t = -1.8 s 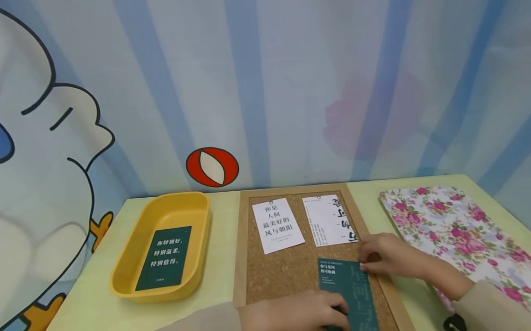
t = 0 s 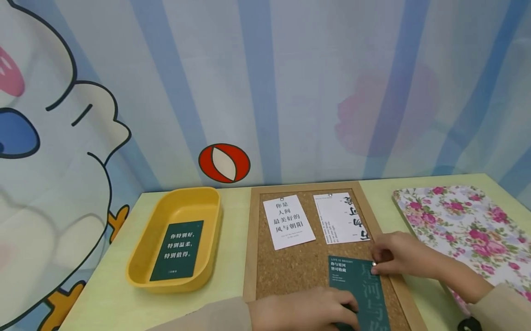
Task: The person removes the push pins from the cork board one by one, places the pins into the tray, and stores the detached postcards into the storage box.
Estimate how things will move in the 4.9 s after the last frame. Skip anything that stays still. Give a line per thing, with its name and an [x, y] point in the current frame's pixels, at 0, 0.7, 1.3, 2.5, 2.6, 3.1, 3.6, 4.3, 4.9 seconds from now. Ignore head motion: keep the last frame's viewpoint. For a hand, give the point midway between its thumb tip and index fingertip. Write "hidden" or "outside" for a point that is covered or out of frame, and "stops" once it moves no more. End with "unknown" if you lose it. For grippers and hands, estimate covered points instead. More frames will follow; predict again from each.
small push pin: [373, 264] [373, 264] [375, 263] [418, 222] [420, 221] [424, 220] [423, 221] [423, 223] hidden
left hand: [345, 321] [345, 320] [345, 322] [346, 320] [346, 320] [348, 320] [349, 328] [345, 324] [331, 302]
right hand: [365, 259] [362, 260] [366, 253] [406, 219] [408, 218] [409, 218] [408, 219] [407, 220] [403, 212]

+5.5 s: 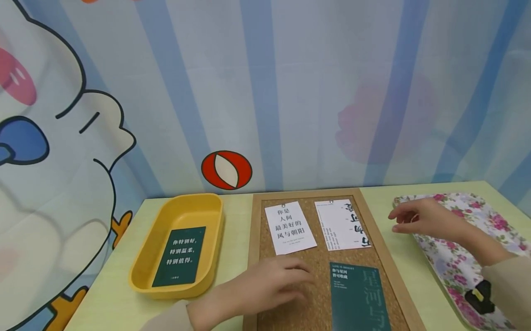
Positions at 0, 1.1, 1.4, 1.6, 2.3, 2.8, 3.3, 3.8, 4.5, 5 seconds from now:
left hand: [306, 281] [255, 250] [233, 238] [215, 233] [158, 239] [154, 242] [152, 247] stops
right hand: [380, 220] [350, 261] [349, 263] [348, 265] [348, 268] [348, 268] [348, 270] [349, 270] [347, 261] [350, 255]

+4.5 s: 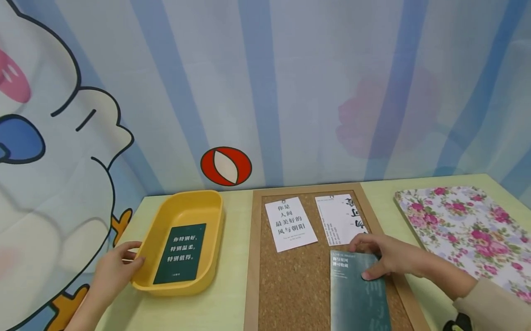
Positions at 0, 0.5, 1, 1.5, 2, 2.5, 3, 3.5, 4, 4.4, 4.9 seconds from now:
dark green postcard with large faded characters: [359, 292] [360, 290] [362, 284] [355, 271] [349, 262] [341, 258] [335, 253] [323, 245] [303, 233] [285, 231] [261, 227]
right hand: [348, 256] [351, 249] [352, 240] [354, 236] [349, 229] [352, 231] [345, 226] [336, 219] [316, 210] [298, 207] [282, 200]

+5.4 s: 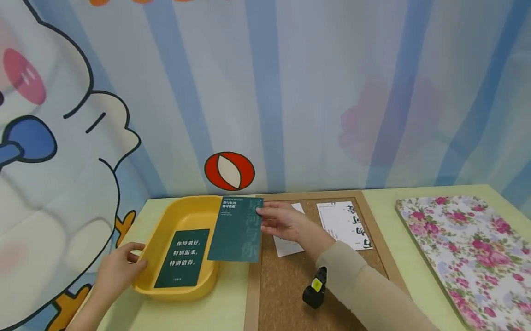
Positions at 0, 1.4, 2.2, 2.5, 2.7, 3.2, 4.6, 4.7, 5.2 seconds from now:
dark green postcard with large faded characters: [237, 229] [187, 240] [176, 250] stops
left hand: [154, 248] [153, 250] [153, 251] [154, 250] [154, 250] [153, 250] [226, 242] [241, 249] [282, 272]
right hand: [258, 204] [209, 218] [192, 228] [193, 230] [194, 231] [189, 236] [236, 208] [246, 207] [279, 206]

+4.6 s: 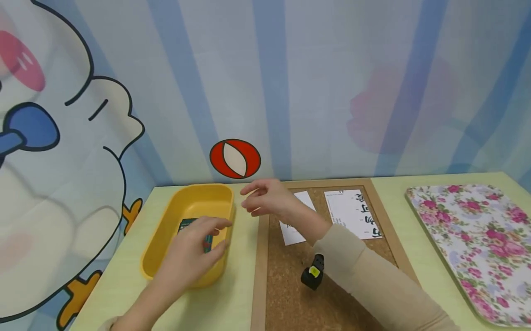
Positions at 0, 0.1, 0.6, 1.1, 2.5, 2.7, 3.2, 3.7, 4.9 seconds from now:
left hand: [233, 230] [248, 238] [290, 261] [302, 245] [297, 227] stops
right hand: [243, 197] [252, 195] [286, 194] [299, 196] [292, 194] stops

